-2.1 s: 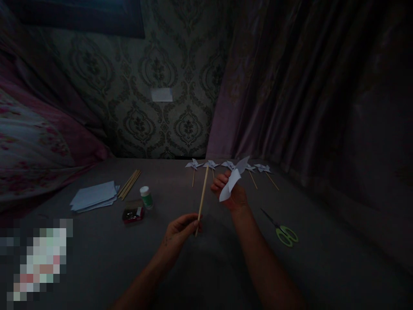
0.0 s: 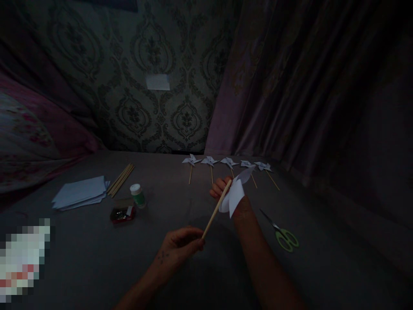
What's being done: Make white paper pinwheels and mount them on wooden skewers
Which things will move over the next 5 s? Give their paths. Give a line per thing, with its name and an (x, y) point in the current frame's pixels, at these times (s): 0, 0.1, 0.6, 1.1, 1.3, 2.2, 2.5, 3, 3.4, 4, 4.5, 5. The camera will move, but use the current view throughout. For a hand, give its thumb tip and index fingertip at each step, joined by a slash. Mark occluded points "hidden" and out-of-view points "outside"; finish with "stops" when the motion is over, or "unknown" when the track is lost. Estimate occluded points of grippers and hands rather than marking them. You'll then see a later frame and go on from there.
white paper pinwheel: (236, 190) (235, 190) (235, 189) (225, 175) (217, 175) (209, 180) (216, 177) (234, 190) (242, 195) (210, 177) (208, 183) (205, 187)
wooden skewer: (216, 210) (216, 210) (216, 211) (208, 211) (204, 212) (202, 217) (203, 213) (215, 208) (219, 210) (201, 213) (201, 218) (201, 223)
left hand: (207, 241)/(206, 239) (207, 241)/(206, 239) (205, 241)/(206, 241) (200, 237)/(201, 236) (200, 235)/(201, 232) (202, 235)/(199, 231) (201, 233)/(201, 230) (201, 237)/(204, 232) (201, 239)/(203, 231) (199, 232)/(200, 230) (202, 234)/(201, 232) (203, 235)/(200, 232)
right hand: (228, 179)/(229, 189) (230, 180)/(229, 189) (231, 183)/(229, 188) (222, 181)/(223, 177) (217, 178)/(218, 176) (209, 180)/(210, 179) (215, 180)/(215, 180) (233, 185)/(227, 184) (237, 183)/(231, 186) (210, 179)/(212, 178) (206, 182)/(211, 185) (204, 187)/(207, 190)

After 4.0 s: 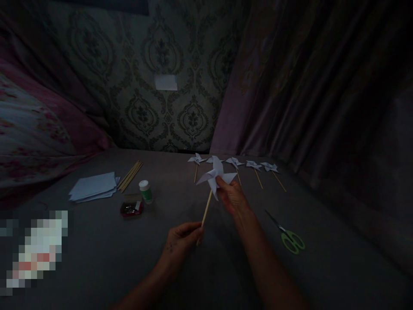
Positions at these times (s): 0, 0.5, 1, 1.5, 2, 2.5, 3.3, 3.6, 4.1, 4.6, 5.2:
white paper pinwheel: (216, 176) (213, 181) (211, 185) (201, 194) (200, 189) (199, 187) (201, 188) (201, 187) (202, 188) (180, 174) (193, 170)
wooden skewer: (206, 210) (206, 215) (206, 219) (200, 230) (198, 226) (198, 223) (199, 224) (199, 224) (200, 225) (183, 209) (190, 206)
left hand: (204, 228)/(205, 226) (207, 230)/(206, 228) (208, 231)/(205, 229) (207, 233)/(204, 226) (203, 228)/(201, 220) (202, 225)/(201, 218) (205, 227)/(202, 219) (205, 228)/(202, 219) (206, 229)/(204, 221) (188, 212)/(187, 208) (192, 216)/(194, 213)
right hand: (216, 177)/(217, 176) (212, 180)/(216, 183) (209, 185)/(213, 188) (200, 194)/(203, 196) (209, 180)/(206, 189) (206, 192)/(204, 185) (208, 191)/(207, 189) (208, 190)/(207, 187) (208, 190)/(207, 188) (202, 191)/(202, 190) (188, 196)/(187, 197)

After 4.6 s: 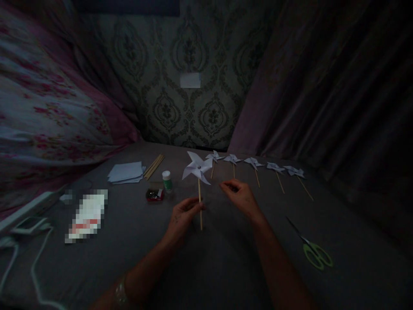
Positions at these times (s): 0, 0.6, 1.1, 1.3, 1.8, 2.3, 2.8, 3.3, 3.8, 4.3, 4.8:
white paper pinwheel: (199, 167) (211, 165) (223, 171) (228, 175) (221, 171) (224, 172) (222, 171) (223, 172) (223, 172) (220, 170) (197, 167)
wooden skewer: (200, 200) (206, 198) (213, 200) (215, 202) (211, 199) (213, 200) (212, 199) (212, 199) (212, 200) (211, 198) (198, 194)
left hand: (204, 203)/(203, 200) (208, 207)/(209, 206) (212, 214)/(212, 213) (213, 216)/(214, 217) (211, 211)/(210, 210) (213, 212)/(212, 212) (213, 212)/(211, 211) (213, 212)/(211, 211) (213, 212)/(211, 212) (212, 211)/(211, 210) (202, 205)/(201, 203)
right hand: (219, 186)/(218, 185) (206, 188)/(204, 190) (247, 178)/(244, 170) (251, 181)/(245, 168) (236, 187)/(228, 180) (244, 183)/(241, 172) (230, 191)/(222, 187) (236, 190)/(232, 182) (232, 193)/(222, 190) (233, 192)/(227, 182) (207, 201)/(203, 202)

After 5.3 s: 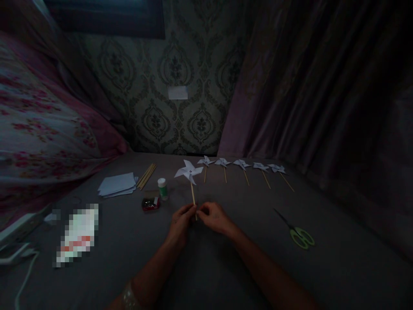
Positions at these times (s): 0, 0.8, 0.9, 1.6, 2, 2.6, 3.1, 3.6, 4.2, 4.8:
white paper pinwheel: (190, 172) (217, 166) (232, 168) (304, 181) (299, 183) (299, 184) (296, 181) stops
wooden skewer: (194, 197) (233, 192) (250, 193) (318, 200) (313, 200) (315, 201) (311, 197) (311, 197) (312, 198) (314, 199)
right hand: (197, 212)/(196, 214) (244, 214)/(241, 213) (263, 215)/(260, 214) (328, 220)/(325, 219) (324, 217)/(322, 217) (327, 217)/(324, 217) (323, 212)/(319, 212) stops

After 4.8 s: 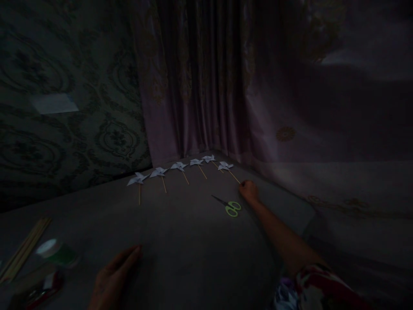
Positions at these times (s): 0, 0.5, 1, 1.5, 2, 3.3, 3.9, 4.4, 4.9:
left hand: (139, 247)/(141, 248) (141, 248)/(142, 249) (146, 249)/(148, 250) (146, 259)/(152, 255) (97, 280)/(104, 278) outside outside outside outside
right hand: (241, 185)/(241, 186) (246, 186)/(244, 186) (221, 189)/(220, 188) (188, 220)/(189, 221) (179, 230)/(184, 232) stops

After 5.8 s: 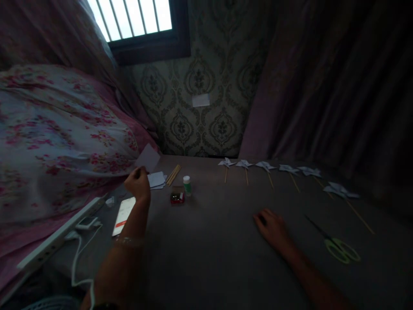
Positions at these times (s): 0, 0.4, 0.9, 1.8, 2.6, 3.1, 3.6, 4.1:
square white paper sheet: (147, 159) (200, 168) (227, 177) (236, 195) (251, 206) (252, 209) (224, 185) (223, 183)
green-handled scissors: (332, 242) (332, 242) (332, 242) (332, 242) (332, 242) (332, 242) (333, 242) (308, 226)
left hand: (144, 167)/(148, 167) (195, 178)/(196, 183) (224, 188)/(223, 188) (225, 196)/(224, 191) (243, 206)/(241, 205) (246, 213)/(243, 215) (225, 196)/(222, 197) (225, 195)/(221, 196)
right hand: (255, 215)/(256, 220) (256, 215)/(257, 218) (256, 216)/(257, 218) (260, 217)/(256, 218) (263, 208)/(261, 207) (270, 204)/(265, 200) (334, 243)/(342, 250) (311, 229)/(317, 231)

